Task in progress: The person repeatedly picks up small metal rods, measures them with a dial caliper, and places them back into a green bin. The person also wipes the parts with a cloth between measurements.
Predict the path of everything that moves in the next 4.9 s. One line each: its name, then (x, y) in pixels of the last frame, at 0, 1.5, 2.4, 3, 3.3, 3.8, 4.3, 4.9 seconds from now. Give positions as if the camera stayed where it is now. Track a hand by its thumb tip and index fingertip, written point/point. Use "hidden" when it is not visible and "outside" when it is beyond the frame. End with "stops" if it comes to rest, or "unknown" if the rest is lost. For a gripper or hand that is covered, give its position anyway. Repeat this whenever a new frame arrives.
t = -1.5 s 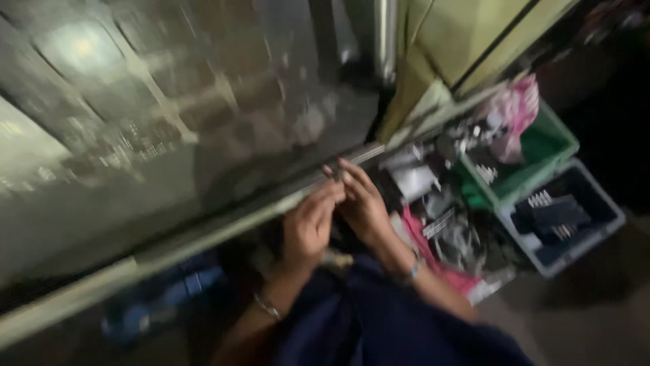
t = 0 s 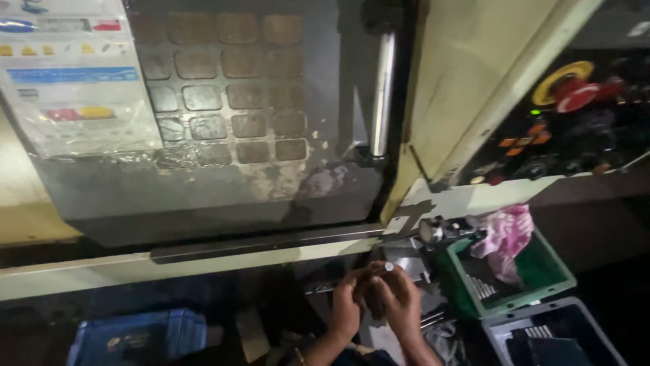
dark metal rod: (380, 272) (358, 267) (358, 266) (359, 267) (355, 268) stops
left hand: (359, 287)/(369, 273) (358, 275)/(357, 265) (357, 273)/(355, 262) (357, 276)/(355, 264) (357, 273)/(356, 263) (355, 274)/(355, 262) (355, 275)/(357, 263) (353, 272)/(350, 259)
right hand: (376, 281)/(380, 265) (383, 264)/(381, 250) (381, 263)/(378, 251) (381, 264)/(379, 252) (378, 264)/(378, 251) (378, 264)/(378, 251) (377, 265)/(377, 253) (374, 263)/(373, 249)

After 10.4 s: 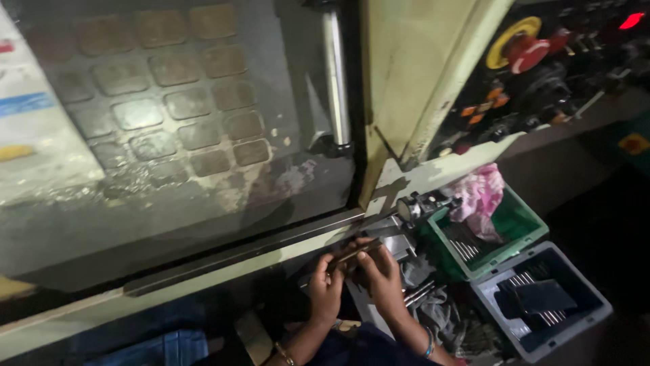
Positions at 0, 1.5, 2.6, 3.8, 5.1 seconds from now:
dark metal rod: (343, 259) (379, 244) (361, 256) (342, 262) (342, 266)
left hand: (342, 266)/(341, 255) (363, 248)/(364, 237) (362, 248)/(362, 239) (340, 267)/(339, 256) (344, 270)/(342, 261)
right hand: (362, 255)/(359, 242) (389, 250)/(390, 239) (373, 259)/(371, 248) (362, 260)/(360, 247) (364, 261)/(359, 250)

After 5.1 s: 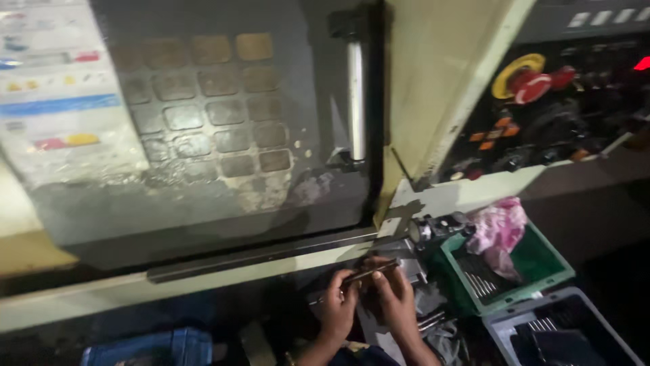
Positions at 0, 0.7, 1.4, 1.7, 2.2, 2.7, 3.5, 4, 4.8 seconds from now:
dark metal rod: (355, 279) (353, 279) (355, 277) (358, 276) (361, 275) (371, 235) (372, 166) (304, 168) (266, 164)
grey sliding machine door with handle: (188, 130) (188, 130) (188, 130) (188, 130) (188, 130) (188, 130) (174, 146) (113, 162) (96, 115)
left hand: (357, 284)/(356, 275) (354, 285)/(350, 274) (352, 283)/(350, 274) (355, 282)/(354, 271) (361, 281)/(360, 269) (353, 230)/(359, 227) (357, 150)/(353, 141) (285, 169)/(275, 146) (283, 196)/(262, 165)
right hand: (377, 276)/(373, 264) (373, 275)/(369, 261) (371, 277)/(370, 261) (374, 276)/(374, 261) (380, 276)/(380, 260) (385, 249)/(385, 241) (365, 174)/(365, 163) (298, 179)/(293, 170) (265, 176)/(265, 174)

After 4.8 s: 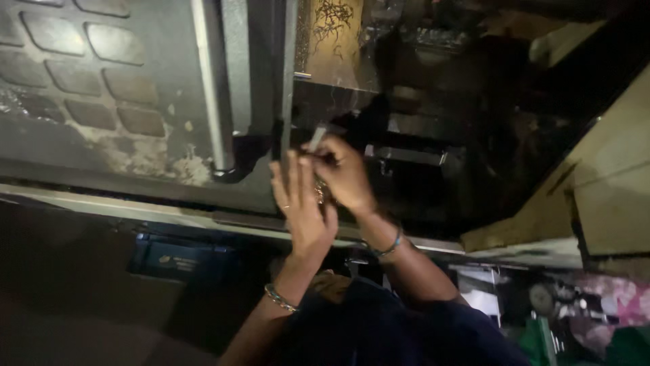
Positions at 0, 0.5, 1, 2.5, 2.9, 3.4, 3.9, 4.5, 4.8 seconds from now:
dark metal rod: (316, 142) (323, 66) (292, 55) (272, 49) (279, 48) (294, 44) (300, 45) (266, 49) (259, 55)
grey sliding machine door with handle: (86, 76) (70, 81) stops
left hand: (321, 193)/(302, 154) (301, 141)/(310, 114) (309, 130)/(324, 104) (294, 137)/(305, 111) (293, 132)/(304, 107) (321, 137)/(319, 111) (323, 140)/(322, 111) (295, 145)/(292, 125) (278, 151)/(283, 131)
right hand: (310, 158)/(312, 154) (331, 75)/(327, 63) (298, 55)/(293, 53) (281, 36)/(269, 56) (302, 44)/(286, 37) (313, 42)/(285, 32) (320, 42)/(292, 33) (284, 49)/(277, 54) (276, 56)/(277, 57)

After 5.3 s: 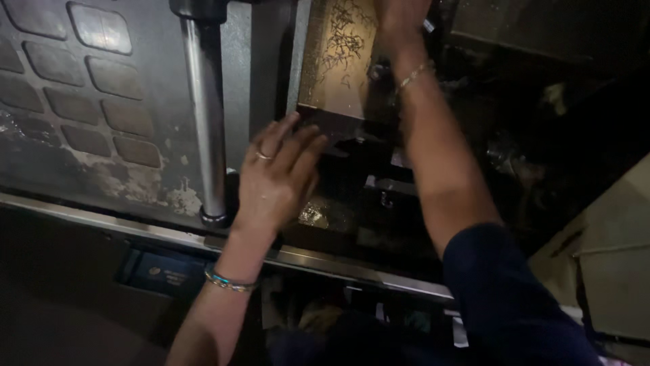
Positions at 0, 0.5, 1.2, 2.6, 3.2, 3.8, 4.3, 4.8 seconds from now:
shiny machined metal rod: (418, 20) outside outside (341, 164) (318, 195) (381, 232) outside outside
grey sliding machine door with handle: (86, 102) (86, 102) (86, 102) (58, 135) (145, 137) (301, 193) (376, 205) (369, 209)
left hand: (314, 170)/(322, 140) (369, 58)/(366, 16) (406, 24)/outside (257, 162)/(223, 121) (288, 179)/(262, 148) (358, 228)/(337, 177) (521, 242)/(491, 187) (522, 245)/(513, 204)
right hand: outside outside outside (332, 135)/(325, 135) (304, 199)/(303, 195) (366, 237)/(368, 215) outside outside

